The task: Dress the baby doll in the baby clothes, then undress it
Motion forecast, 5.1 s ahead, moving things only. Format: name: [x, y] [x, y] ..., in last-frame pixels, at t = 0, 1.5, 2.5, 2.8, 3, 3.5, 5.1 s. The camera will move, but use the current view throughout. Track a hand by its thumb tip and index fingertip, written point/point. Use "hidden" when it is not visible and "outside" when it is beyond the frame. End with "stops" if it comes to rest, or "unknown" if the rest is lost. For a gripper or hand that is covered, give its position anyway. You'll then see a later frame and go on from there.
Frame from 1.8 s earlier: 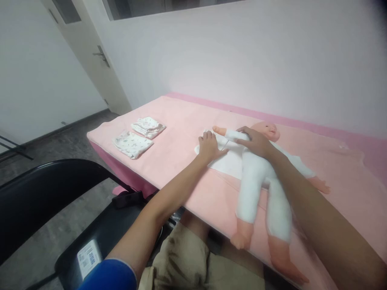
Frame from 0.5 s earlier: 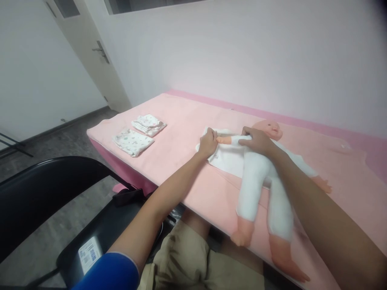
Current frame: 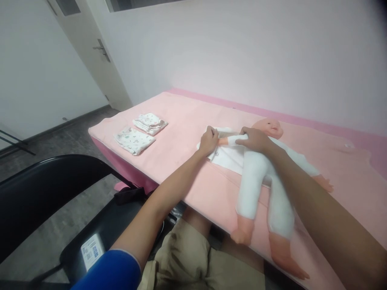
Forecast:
baby doll: [265, 162] [263, 160] [263, 161] [263, 161] [263, 161] [261, 161] [243, 149]
white baby shirt: [230, 157] [226, 152] [225, 153] [226, 154] [226, 153] [227, 152] [263, 168]
left hand: [216, 130]/[214, 135] [215, 127]/[214, 131] [217, 132]/[214, 133] [216, 129]/[216, 131] [216, 128]/[216, 129] [221, 129]/[220, 130] [223, 131]/[227, 127]
right hand: [238, 142]/[242, 139] [236, 139]/[240, 135] [235, 142]/[241, 136] [236, 143]/[240, 136] [236, 143]/[240, 137] [232, 139]/[236, 134] [268, 145]/[271, 143]

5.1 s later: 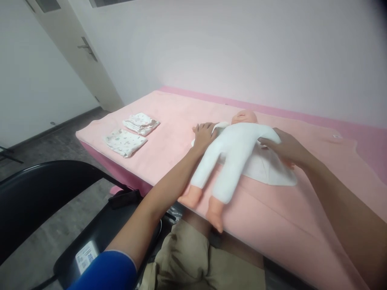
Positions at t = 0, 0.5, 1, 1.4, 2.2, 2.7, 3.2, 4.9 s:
baby doll: [236, 145] [237, 143] [234, 141] [234, 141] [234, 140] [233, 138] [231, 139] [228, 137]
left hand: [216, 129]/[219, 124] [201, 123]/[202, 124] [193, 129]/[198, 126] [196, 134]/[197, 129] [192, 132]/[193, 126] [267, 149]/[270, 140] [274, 142]/[272, 134] [278, 143]/[272, 136]

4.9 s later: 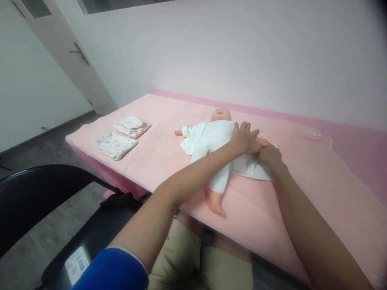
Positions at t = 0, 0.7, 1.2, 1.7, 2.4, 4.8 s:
white baby shirt: [243, 165] [247, 164] [248, 164] [247, 165] [245, 160] [241, 145]
left hand: [259, 142]/[254, 136] [254, 144]/[250, 138] [254, 143]/[252, 140] [247, 135]/[249, 132] [237, 127]/[241, 126] [200, 132]/[202, 123]
right hand: [251, 148]/[254, 144] [257, 145]/[260, 151] [259, 142]/[261, 148] [252, 143]/[256, 147] [245, 140]/[250, 147] unknown

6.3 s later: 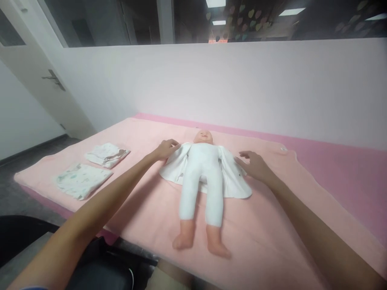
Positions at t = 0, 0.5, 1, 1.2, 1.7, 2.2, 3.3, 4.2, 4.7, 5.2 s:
left hand: [180, 146]/[178, 147] [186, 141]/[185, 143] [194, 142]/[192, 146] [195, 142]/[190, 146] [192, 141]/[187, 144] [194, 142]/[191, 144] [187, 138]/[189, 138] [164, 170]/[160, 164] [161, 160]/[161, 157] [171, 154]/[169, 153]
right hand: [236, 159]/[240, 155] [228, 150]/[231, 154] [218, 148]/[223, 149] [216, 149]/[225, 151] [219, 146]/[219, 150] [216, 147]/[218, 150] [222, 142]/[222, 143] [251, 189]/[257, 186] [256, 174]/[258, 170] [243, 167]/[247, 167]

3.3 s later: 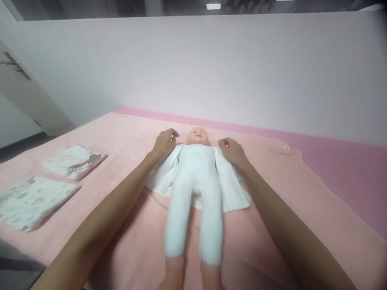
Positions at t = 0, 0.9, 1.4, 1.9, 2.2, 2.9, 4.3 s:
left hand: [177, 139]/[180, 138] [148, 181]/[144, 173] [144, 168]/[144, 163] [157, 160]/[154, 159] [158, 158]/[156, 159] [150, 155]/[147, 150] [191, 152]/[188, 148]
right hand: [219, 144]/[219, 144] [257, 204]/[262, 199] [261, 183]/[263, 177] [246, 175]/[249, 174] [244, 175]/[248, 174] [248, 173]/[255, 168] [208, 149]/[209, 148]

